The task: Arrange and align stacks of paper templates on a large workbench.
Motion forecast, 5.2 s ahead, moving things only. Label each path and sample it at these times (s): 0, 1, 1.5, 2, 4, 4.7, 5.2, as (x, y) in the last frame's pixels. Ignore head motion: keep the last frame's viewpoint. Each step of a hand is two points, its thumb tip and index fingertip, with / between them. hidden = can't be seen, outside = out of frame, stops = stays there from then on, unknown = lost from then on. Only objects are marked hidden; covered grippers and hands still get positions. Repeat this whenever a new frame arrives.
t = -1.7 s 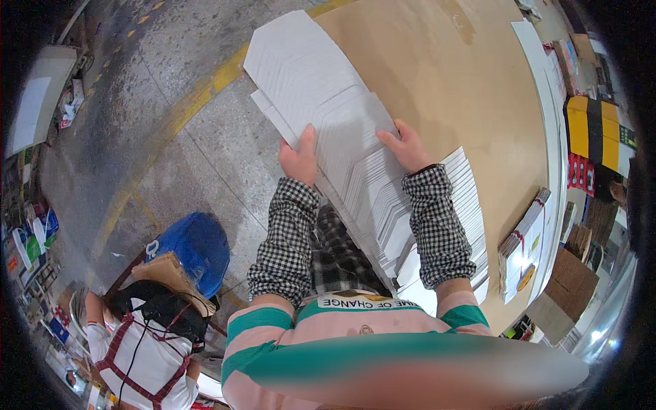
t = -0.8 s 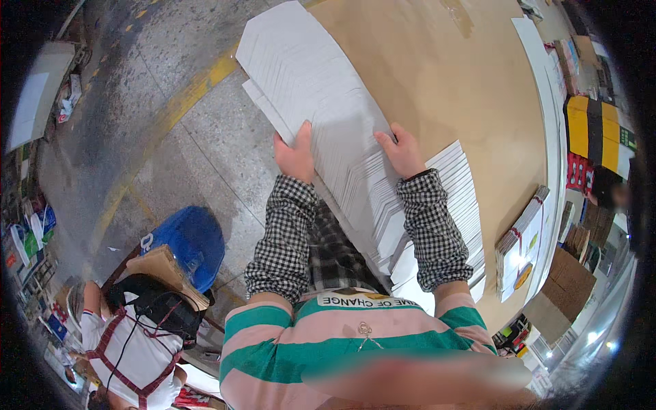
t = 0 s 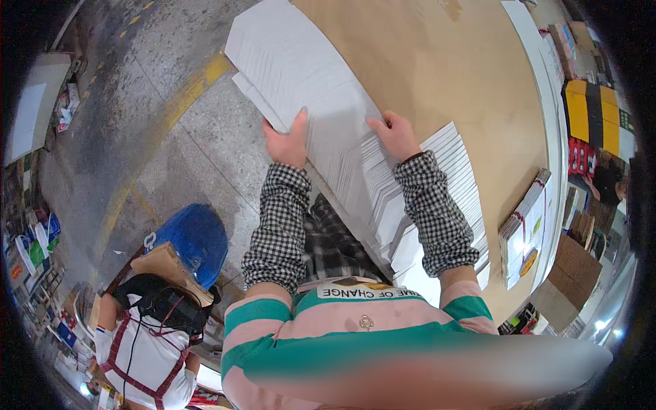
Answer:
fanned stack of white paper templates: (323, 115) (355, 157) (351, 157) (339, 150) (349, 156) (346, 160) (338, 154)
left hand: (303, 111)/(274, 108) (334, 207)/(344, 184) (353, 193)/(348, 177) (329, 184)/(323, 166) (340, 179)/(329, 166) (329, 178)/(324, 172) (325, 176)/(312, 167)
right hand: (371, 120)/(384, 128) (402, 128)/(392, 134) (426, 159)/(415, 147) (469, 221)/(476, 220) (454, 174)/(457, 173) (467, 173)/(468, 173) (463, 191)/(468, 194)

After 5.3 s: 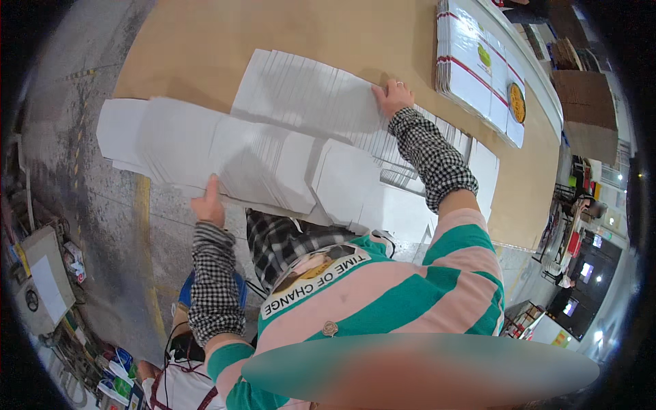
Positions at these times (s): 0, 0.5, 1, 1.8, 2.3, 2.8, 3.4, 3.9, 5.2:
fanned stack of white paper templates: (220, 154) (216, 153) (245, 143) (225, 140) (199, 138) (197, 134) (199, 138) (201, 138) (209, 146)
left hand: (214, 176)/(208, 176) (205, 171)/(211, 172) (222, 168)/(214, 169) (234, 171)/(231, 165) (184, 167)/(194, 168) (184, 160)/(198, 155) (189, 161)/(196, 161) (189, 159)/(192, 161) (193, 165)/(201, 162)
right hand: (374, 86)/(386, 85) (376, 87)/(385, 86) (403, 95)/(413, 86) (299, 65)/(302, 58) (216, 111)/(226, 105) (226, 108)/(236, 107) (225, 109)/(242, 106) (222, 112)/(238, 108) (235, 117)/(252, 114)

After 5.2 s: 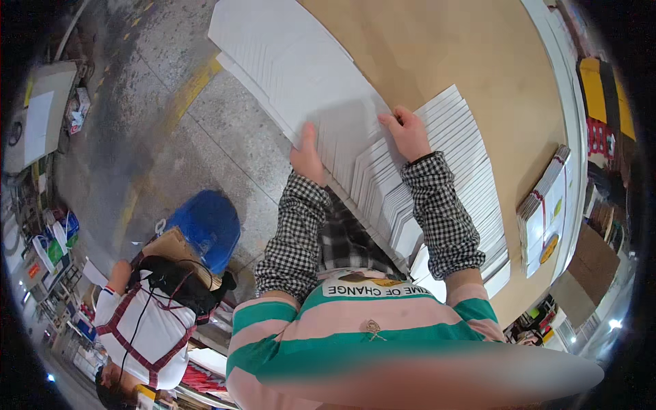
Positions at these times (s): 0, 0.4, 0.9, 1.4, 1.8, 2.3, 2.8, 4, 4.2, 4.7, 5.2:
fanned stack of white paper templates: (336, 118) (337, 118) (345, 126) (344, 121) (348, 121) (349, 123) (352, 125) (358, 129) (356, 129) (354, 129) (361, 133)
left hand: (309, 125)/(309, 121) (308, 126)/(308, 123) (322, 130)/(313, 127) (316, 127)/(309, 123) (322, 126)/(312, 123) (323, 130)/(311, 126) (326, 129)/(312, 125) (340, 138)/(322, 130) (336, 137)/(317, 129) unknown
right hand: (383, 116)/(396, 126) (383, 116)/(397, 125) (394, 128)/(399, 133) (390, 122)/(398, 127) (394, 124)/(401, 130) (396, 127)/(405, 134) (396, 129)/(408, 137) (406, 142)/(418, 152) (399, 138)/(411, 148) (398, 136)/(411, 145) (410, 150)/(421, 158)

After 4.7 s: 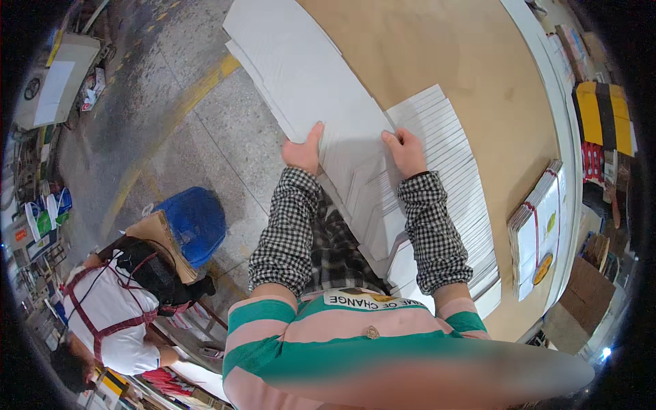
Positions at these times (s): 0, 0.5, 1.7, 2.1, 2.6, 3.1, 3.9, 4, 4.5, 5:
fanned stack of white paper templates: (341, 125) (347, 129) (351, 135) (355, 142) (355, 141) (356, 148) (358, 150) (359, 150) (360, 150) (361, 157)
right hand: (384, 133)/(397, 145) (395, 147)/(406, 158) (393, 150)/(405, 157) (398, 157)/(407, 167) (398, 159)/(408, 166) (402, 168)/(412, 174) (403, 171)/(414, 179) (402, 169)/(413, 179) (402, 170)/(412, 180) (405, 180)/(415, 187)

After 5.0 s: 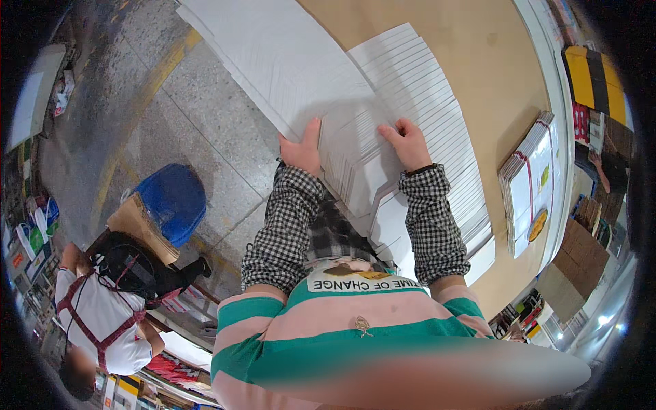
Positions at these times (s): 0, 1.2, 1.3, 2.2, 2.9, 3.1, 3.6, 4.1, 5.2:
fanned stack of white paper templates: (330, 107) (333, 110) (334, 113) (336, 111) (337, 114) (336, 114) (361, 149) (333, 137) (343, 136)
left hand: (316, 120)/(293, 116) (322, 124)/(279, 123) (324, 127)/(281, 124) (322, 130)/(288, 124) (330, 134)/(300, 129) (328, 136)/(299, 129) (342, 202)/(346, 178) (327, 165)/(324, 148) (332, 157)/(326, 135)
right hand: (382, 129)/(394, 136) (386, 138)/(397, 142) (389, 138)/(401, 145) (390, 144)/(402, 148) (393, 143)/(406, 150) (391, 144)/(403, 150) (410, 154)/(411, 154) (466, 199)/(480, 197) (461, 203)/(479, 199)

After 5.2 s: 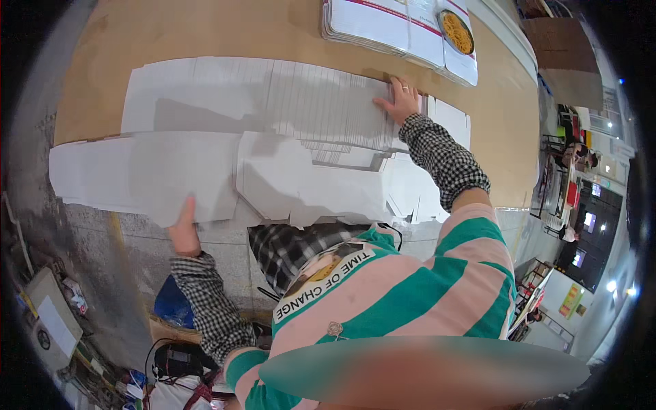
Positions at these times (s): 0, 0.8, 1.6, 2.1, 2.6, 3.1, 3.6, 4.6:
fanned stack of white paper templates: (184, 174) (183, 176) (188, 176) (197, 172) (205, 168) (205, 167) (192, 167) (212, 166)
left hand: (188, 196)/(176, 185) (183, 192)/(181, 188) (178, 191)/(182, 188) (190, 190)/(184, 190) (196, 186)/(185, 187) (191, 186)/(181, 186) (184, 185)/(178, 184) (200, 187)/(189, 186)

